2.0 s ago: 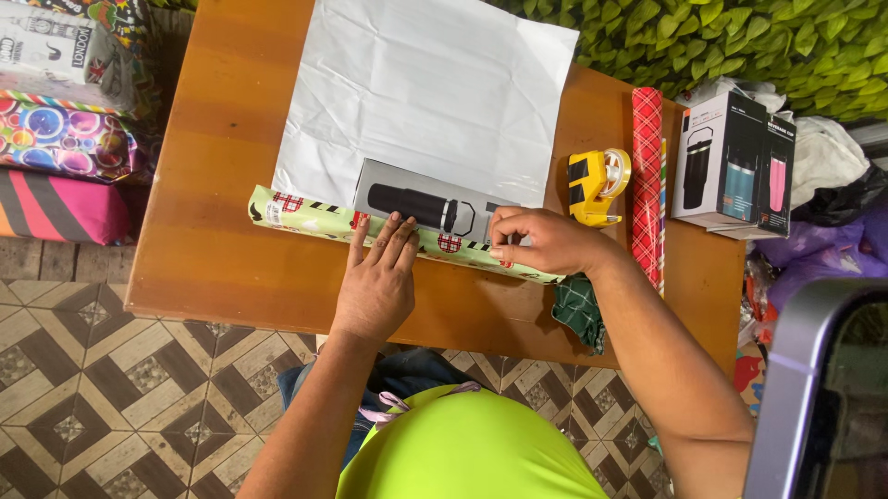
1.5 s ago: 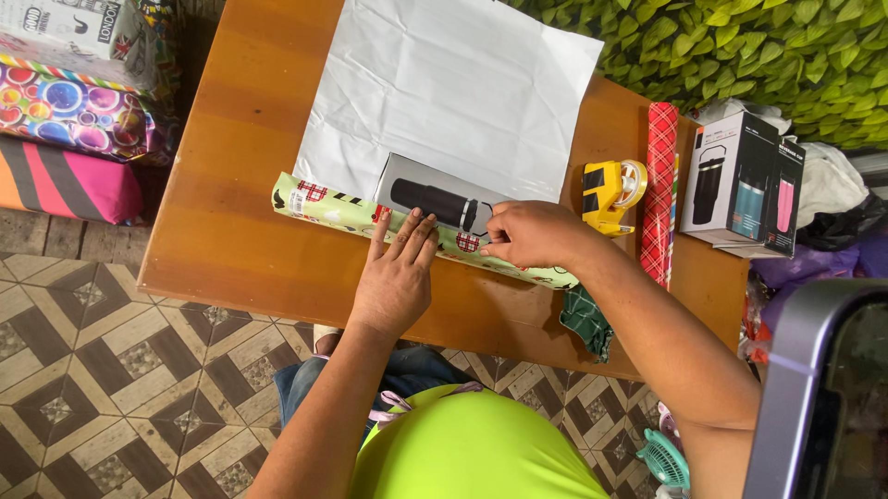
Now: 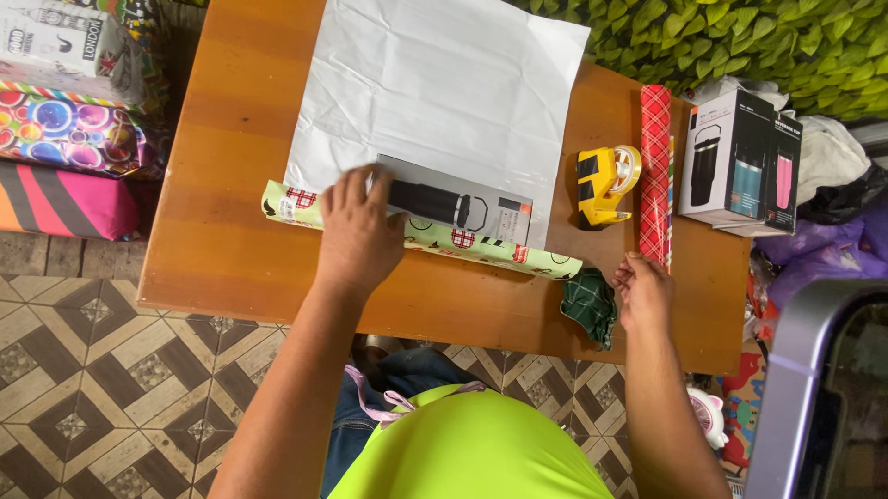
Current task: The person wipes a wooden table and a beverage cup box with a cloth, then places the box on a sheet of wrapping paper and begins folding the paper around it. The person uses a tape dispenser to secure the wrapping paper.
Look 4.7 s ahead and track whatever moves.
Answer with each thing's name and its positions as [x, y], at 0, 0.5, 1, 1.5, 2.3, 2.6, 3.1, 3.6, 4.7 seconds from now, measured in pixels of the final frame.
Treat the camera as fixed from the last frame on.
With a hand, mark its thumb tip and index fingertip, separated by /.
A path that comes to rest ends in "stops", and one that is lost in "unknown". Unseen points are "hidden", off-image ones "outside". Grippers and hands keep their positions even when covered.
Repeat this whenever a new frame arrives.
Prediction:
left hand: [402, 214]/[385, 175] [418, 247]/[378, 256] [420, 239]/[377, 212] [418, 241]/[371, 207] [417, 239]/[404, 183] [417, 239]/[405, 184] [418, 235]/[406, 183] [417, 234]/[405, 180] [412, 232]/[407, 185]
right hand: [630, 253]/[629, 255] [635, 202]/[624, 206] [625, 194]/[620, 201] [644, 209]/[639, 211] [634, 245]/[626, 247] [617, 240]/[611, 250] [596, 248]/[593, 254] [627, 239]/[625, 245] [437, 243]/[455, 232]

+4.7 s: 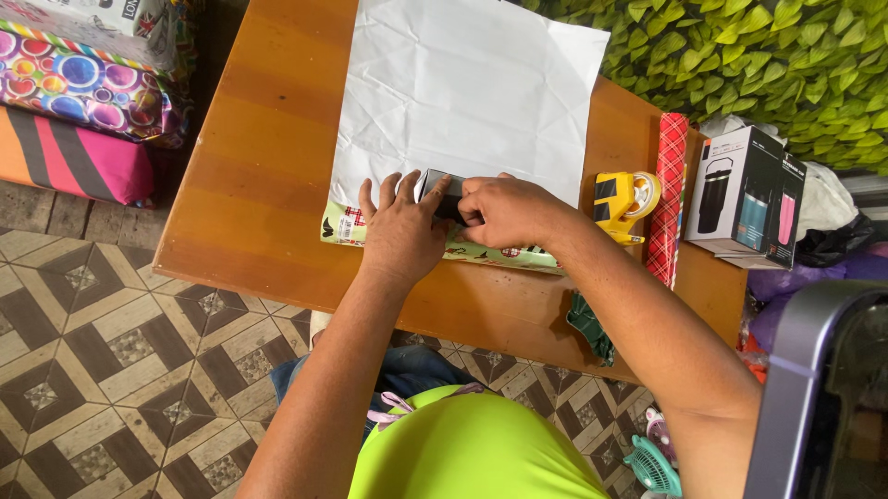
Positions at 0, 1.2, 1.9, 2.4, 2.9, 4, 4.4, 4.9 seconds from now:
gray box with black tumbler picture: [479, 205] [492, 213] [493, 215] [489, 216] [489, 216] [476, 213] [463, 223] [461, 223]
left hand: [443, 225]/[444, 179] [447, 251]/[445, 179] [445, 250]/[440, 187] [352, 225]/[312, 183] [332, 232]/[329, 240] [315, 234]/[283, 203] [416, 289]/[419, 267] [418, 288]/[423, 261]
right hand: [468, 238]/[487, 229] [497, 201]/[525, 172] [509, 238]/[506, 203] [599, 282]/[621, 264] [584, 280]/[593, 260] [511, 277]/[545, 207] [476, 213]/[481, 210] [479, 206]/[477, 213]

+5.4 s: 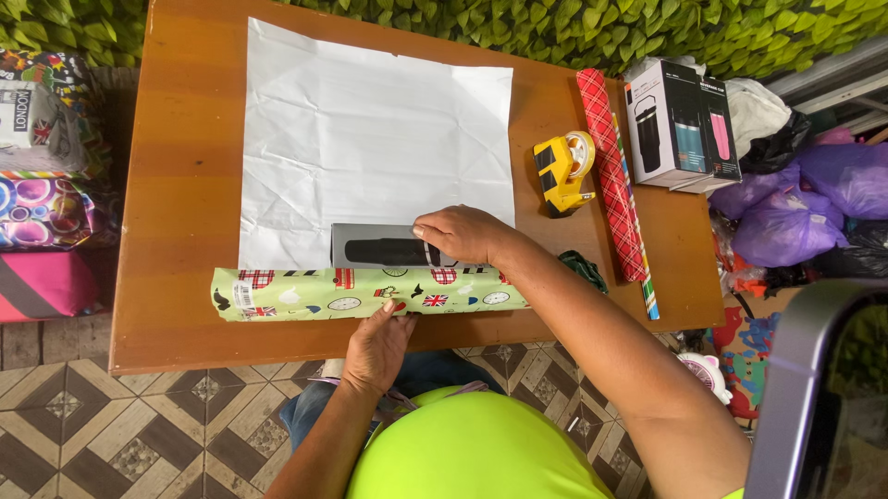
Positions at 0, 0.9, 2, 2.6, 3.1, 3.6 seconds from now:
gray box with black tumbler picture: [412, 247] [395, 234] hidden hidden hidden hidden
green London-print wrapping paper with white back: [377, 176] [372, 197] [368, 208] [362, 219] stops
left hand: [389, 301]/[400, 285] [399, 285]/[400, 274] [403, 271]/[379, 250] [436, 224]/[406, 264] [431, 219]/[410, 267] [418, 217]/[405, 237]
right hand: [419, 232]/[422, 238] [401, 221]/[405, 226] [449, 296]/[455, 254] [468, 296]/[455, 294] [468, 298]/[452, 287] [467, 290]/[446, 289]

